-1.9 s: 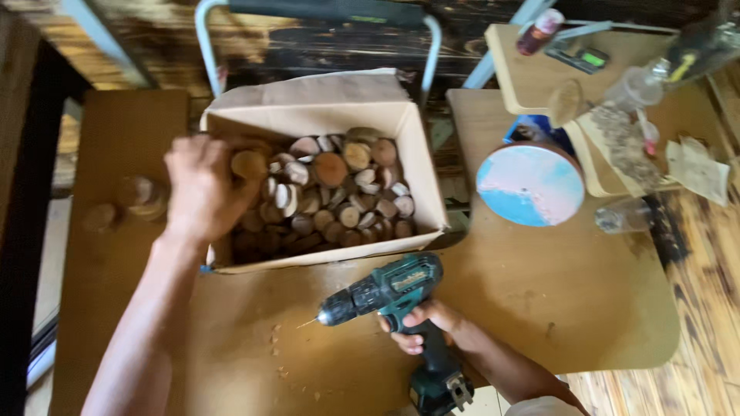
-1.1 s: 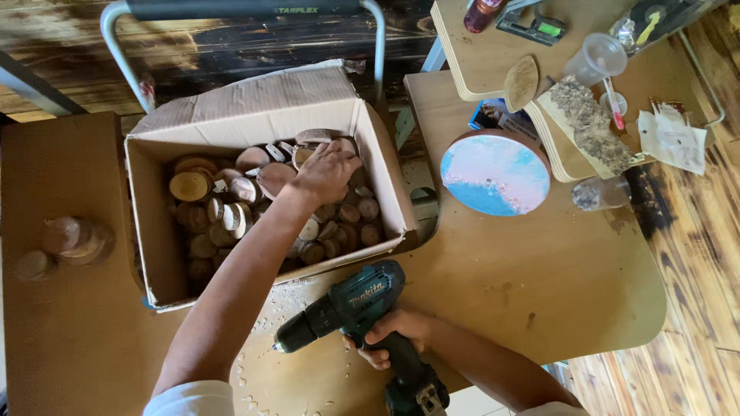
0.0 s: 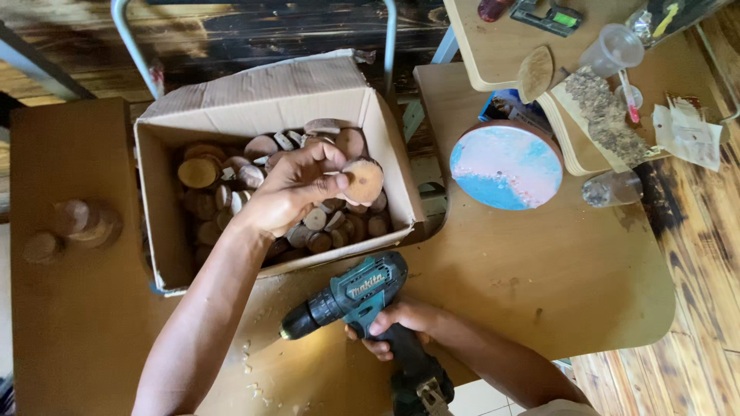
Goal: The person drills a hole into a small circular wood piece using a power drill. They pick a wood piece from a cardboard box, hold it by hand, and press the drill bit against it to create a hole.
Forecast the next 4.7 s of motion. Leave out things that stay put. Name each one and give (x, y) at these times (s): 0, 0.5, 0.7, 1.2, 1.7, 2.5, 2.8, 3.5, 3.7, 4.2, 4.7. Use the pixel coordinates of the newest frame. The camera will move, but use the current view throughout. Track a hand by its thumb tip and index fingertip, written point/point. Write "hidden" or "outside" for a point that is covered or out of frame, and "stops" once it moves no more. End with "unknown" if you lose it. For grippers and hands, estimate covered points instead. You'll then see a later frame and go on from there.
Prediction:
teal Makita cordless drill: (362, 289) (358, 291) (357, 294) (387, 289) (427, 278) (413, 277) (418, 278) (425, 280) (425, 281) (429, 283) (430, 285)
thick reddish-brown wood disc: (362, 181) (331, 216) (318, 223) (271, 264) (277, 289) (274, 292) (265, 296) (282, 288) stops
left hand: (344, 181)/(341, 170) (311, 222)/(308, 207) (299, 236)/(288, 225) (267, 286)/(260, 261) (274, 320)/(280, 267) (268, 297)/(287, 277) (249, 279)/(274, 276) (266, 302)/(283, 265) (266, 307)/(281, 266) (271, 311)/(283, 268) (275, 312)/(282, 270)
right hand: (375, 332)/(350, 333) (367, 334)/(341, 334) (365, 337)/(344, 345) (398, 335)/(369, 332) (419, 330)/(385, 313) (402, 324)/(373, 315) (408, 327)/(377, 313) (411, 329)/(382, 312) (413, 330)/(382, 313) (414, 332)/(385, 314) (416, 334)/(388, 318)

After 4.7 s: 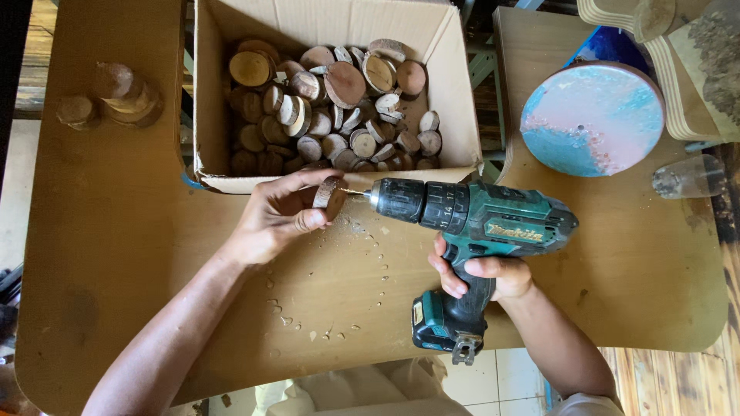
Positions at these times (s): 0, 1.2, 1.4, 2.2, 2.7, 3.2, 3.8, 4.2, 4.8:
teal Makita cordless drill: (497, 222) (471, 193) stops
left hand: (323, 216)/(334, 176) (332, 214)/(325, 170) (332, 214)/(324, 171) (335, 219)/(326, 173) (337, 219)/(328, 174) stops
right hand: (471, 271)/(439, 253) (467, 238)/(440, 233) stops

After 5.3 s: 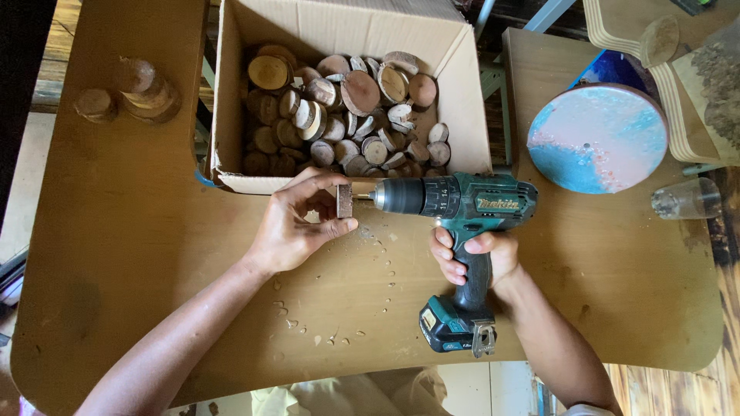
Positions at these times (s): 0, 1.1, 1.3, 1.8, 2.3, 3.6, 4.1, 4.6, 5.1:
right hand: (475, 249)/(449, 243) (472, 245)/(434, 241) (469, 245)/(439, 230) (469, 242)/(450, 239) (470, 244)/(451, 243) stops

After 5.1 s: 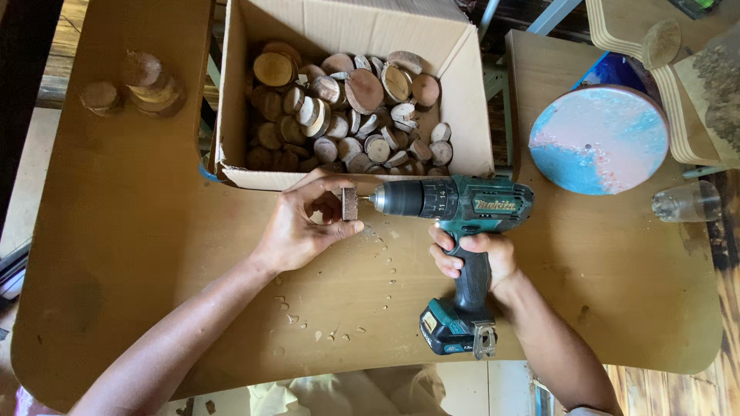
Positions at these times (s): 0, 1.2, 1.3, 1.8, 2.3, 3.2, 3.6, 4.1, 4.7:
teal Makita cordless drill: (475, 203) (476, 210) (477, 208) (476, 208) (476, 208) (493, 207) stops
thick reddish-brown wood disc: (349, 203) (353, 208) (353, 207) (353, 206) (355, 206) (333, 203) (346, 202) (344, 198) (349, 202)
left hand: (361, 231)/(352, 189) (361, 236)/(355, 192) (361, 235)/(355, 191) (363, 233)/(355, 190) (363, 233)/(355, 192) (355, 216)/(329, 183) (350, 219)/(330, 194) (350, 212)/(331, 201) (353, 220)/(336, 209)
right hand: (469, 243)/(451, 243) (470, 246)/(450, 248) (471, 248)/(451, 248) (469, 245)/(451, 247) (471, 247)/(452, 247) (486, 249)/(460, 240) (480, 251)/(455, 241) stops

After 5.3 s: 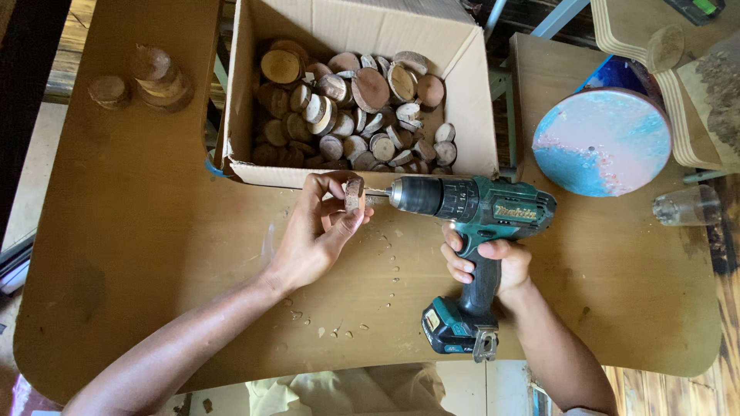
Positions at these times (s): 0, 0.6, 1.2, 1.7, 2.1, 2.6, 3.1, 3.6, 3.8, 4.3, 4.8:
teal Makita cordless drill: (496, 208) (497, 208) (488, 211) (485, 214) (489, 213) (485, 211) (495, 208) (481, 205) (465, 216) (445, 225) (446, 227)
thick reddish-brown wood disc: (355, 196) (358, 192) (362, 204) (367, 210) (363, 208) (366, 207) (354, 197) (303, 144) (269, 117) (124, 55) (116, 55)
left hand: (357, 216)/(343, 204) (361, 212)/(343, 181) (371, 229)/(361, 185) (371, 233)/(366, 191) (371, 231)/(363, 188) (372, 233)/(366, 188) (360, 222)/(353, 179) (318, 167)/(295, 123) (283, 136)/(259, 94) (150, 79)/(96, 38) (150, 71)/(107, 40)
right hand: (486, 250)/(459, 240) (487, 251)/(462, 239) (482, 251)/(463, 247) (477, 258)/(459, 254) (481, 254)/(463, 249) (478, 252)/(461, 248) (488, 253)/(467, 246) (485, 246)/(454, 242) (470, 258)/(436, 249) (457, 265)/(423, 263) (457, 265)/(428, 268)

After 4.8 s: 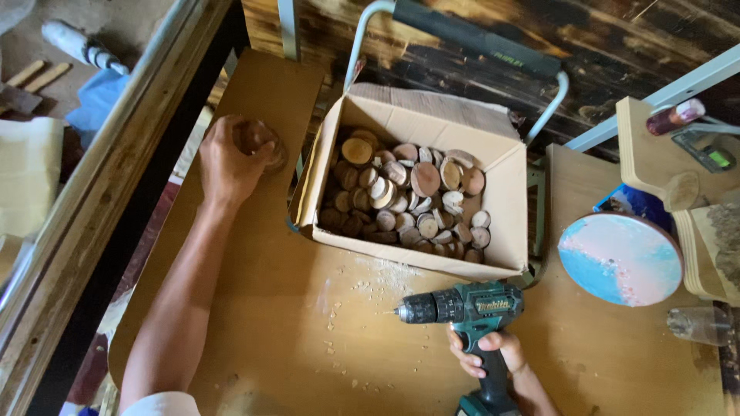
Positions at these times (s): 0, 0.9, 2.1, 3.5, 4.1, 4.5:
thick reddish-brown wood disc: (251, 136) (263, 135) (271, 137) stops
small pale wood disc: (480, 220) (480, 220) (480, 220) hidden (510, 216) (456, 246)
left hand: (268, 147)/(246, 124) (283, 149)/(252, 121) (474, 222)/(475, 197) (498, 222)/(489, 220) (509, 218)/(506, 211) (458, 248)/(453, 237)

